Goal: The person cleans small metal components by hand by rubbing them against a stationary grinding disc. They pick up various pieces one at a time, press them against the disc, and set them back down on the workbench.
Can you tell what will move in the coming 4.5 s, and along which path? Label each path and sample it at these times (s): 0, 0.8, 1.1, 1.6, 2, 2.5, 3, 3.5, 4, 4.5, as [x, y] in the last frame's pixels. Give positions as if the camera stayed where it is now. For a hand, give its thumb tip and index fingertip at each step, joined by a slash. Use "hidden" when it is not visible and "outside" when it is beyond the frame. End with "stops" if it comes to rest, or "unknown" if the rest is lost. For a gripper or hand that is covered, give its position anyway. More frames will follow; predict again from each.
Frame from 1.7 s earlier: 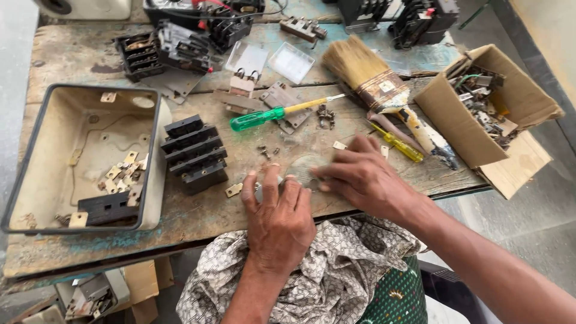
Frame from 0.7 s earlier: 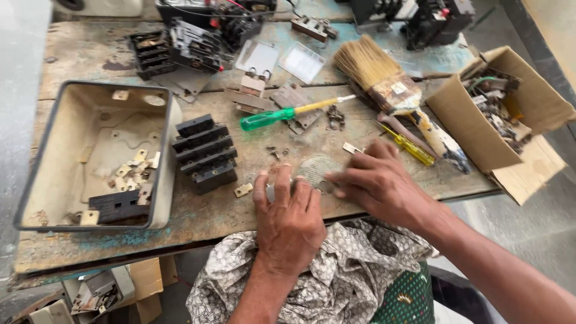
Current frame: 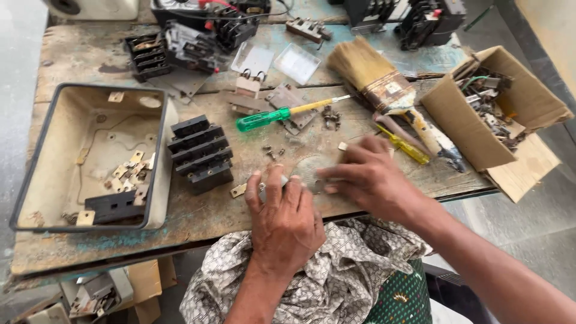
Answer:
small flat metal contact strip: hidden [325, 175] [336, 176] [349, 182] [344, 181] [333, 176] hidden hidden hidden hidden
right hand: [328, 194]/[320, 175] [328, 189]/[324, 166] [337, 185]/[338, 177] [356, 174]/[341, 165] [349, 172]/[338, 165] [336, 182]/[331, 172] [324, 172]/[327, 169] [333, 174]/[336, 173] [328, 173]/[333, 173] [311, 168]/[317, 166]

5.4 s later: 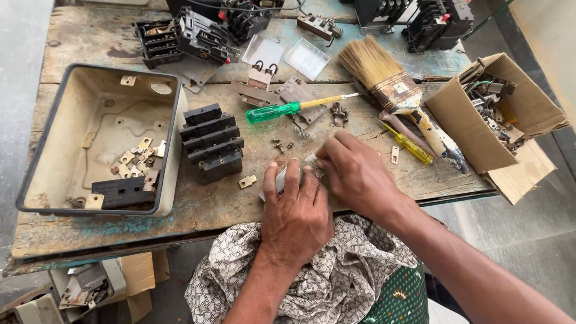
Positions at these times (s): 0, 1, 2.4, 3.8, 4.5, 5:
left hand: [321, 191]/[314, 181] [326, 193]/[316, 177] [361, 207]/[350, 172] [364, 207]/[348, 172] [333, 194]/[323, 180] [331, 194]/[320, 185]
right hand: [320, 159]/[326, 159] [316, 159]/[322, 158] [358, 178]/[347, 175] [360, 185]/[345, 180] [352, 187]/[353, 178] [344, 176]/[345, 175]

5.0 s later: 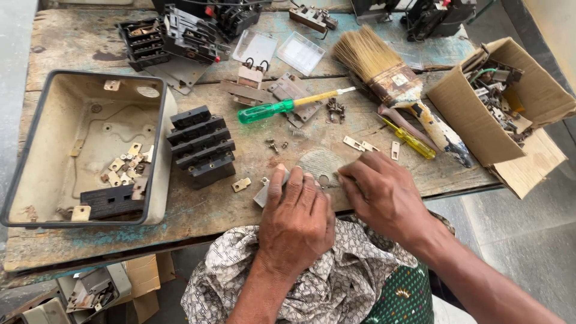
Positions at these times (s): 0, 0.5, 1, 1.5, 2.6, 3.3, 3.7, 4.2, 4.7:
small flat metal contact strip: hidden hidden hidden hidden hidden hidden hidden [338, 163] [352, 203]
left hand: [328, 196]/[316, 187] [328, 197]/[317, 189] [328, 197]/[318, 193] [326, 196]/[316, 191] [329, 199]/[319, 189] [326, 198]/[319, 189] [328, 202]/[321, 188] [328, 198]/[322, 189] [348, 203]/[352, 183]
right hand: [340, 177]/[343, 175] [334, 171]/[335, 167] [323, 164]/[325, 159] [328, 163]/[330, 160] [325, 176]/[328, 170] [347, 185]/[346, 180] [346, 184]/[347, 181] [344, 172]/[340, 167] [360, 192]/[346, 194]

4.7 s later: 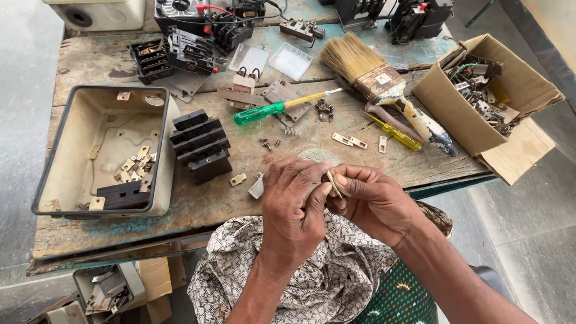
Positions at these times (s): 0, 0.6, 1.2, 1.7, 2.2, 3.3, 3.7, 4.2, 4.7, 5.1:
small flat metal contact strip: [334, 184] [334, 181] [336, 176] [336, 178] [317, 177] hidden hidden hidden hidden hidden
grey grinding disc with yellow label: [319, 159] [319, 159] [319, 159] [319, 159] [319, 164] [348, 155] [328, 170] stops
left hand: [328, 182]/[329, 163] [324, 181]/[323, 177] [329, 184]/[325, 181] [335, 188]/[332, 179] [313, 184]/[311, 173] [304, 186]/[304, 175] [303, 186]/[300, 169] [303, 182]/[303, 171] [306, 183]/[305, 175] [301, 182]/[303, 175]
right hand: [343, 176]/[331, 179] [346, 172]/[333, 183] [356, 177]/[344, 168] [351, 176]/[340, 172] [321, 181]/[335, 143] [347, 165]/[344, 140] [317, 193]/[324, 155] [321, 195]/[320, 165] [319, 190]/[314, 164] [321, 194]/[315, 168]

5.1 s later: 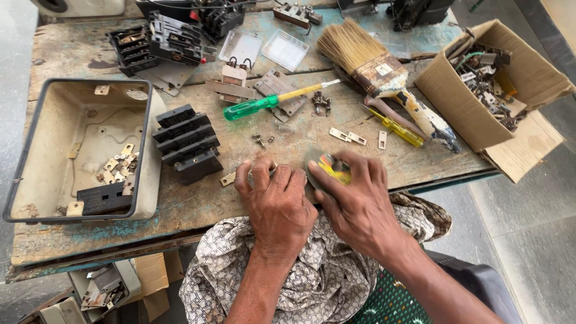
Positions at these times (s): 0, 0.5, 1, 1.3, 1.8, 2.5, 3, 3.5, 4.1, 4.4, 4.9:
grey grinding disc with yellow label: [328, 169] [325, 166] [328, 168] [326, 167] [330, 168] [334, 167] [327, 160] [334, 172] [328, 167] [331, 166] [355, 165]
right hand: [319, 195]/[313, 168] [317, 191]/[310, 166] [319, 193]/[310, 165] [317, 192]/[310, 166] [320, 194]/[312, 167] [323, 196]/[311, 168] [313, 187]/[305, 163] [320, 201]/[310, 172] [315, 190]/[306, 166] [317, 190]/[309, 166] [336, 187]/[335, 157]

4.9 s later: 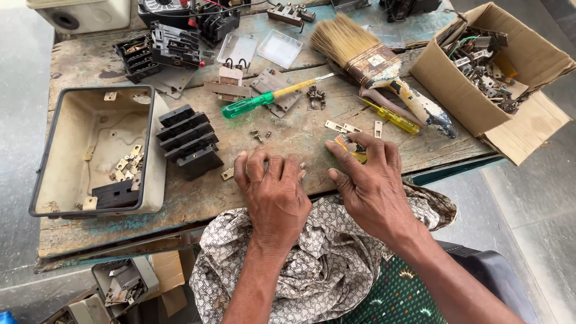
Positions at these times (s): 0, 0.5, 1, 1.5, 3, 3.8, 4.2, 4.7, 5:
small flat metal contact strip: [302, 166] [299, 161] [301, 161] hidden hidden hidden [303, 163] [303, 162] [317, 164]
grey grinding disc with yellow label: [347, 152] [341, 153] [325, 154] [323, 156] [321, 152] [318, 152] [329, 154] [344, 154] [331, 155]
left hand: [300, 171]/[296, 158] [295, 171]/[291, 158] [295, 167]/[293, 157] [292, 167]/[293, 162] [291, 167]/[293, 164] [289, 168]/[293, 166] [291, 170]/[293, 166] [291, 168]/[294, 162] [310, 166]/[313, 164]
right hand: [332, 176]/[329, 147] [331, 178]/[328, 149] [317, 180]/[312, 153] [315, 182]/[303, 158] [316, 174]/[301, 154] [312, 177]/[300, 154] [320, 178]/[313, 152] [334, 178]/[327, 150] [352, 175]/[333, 151]

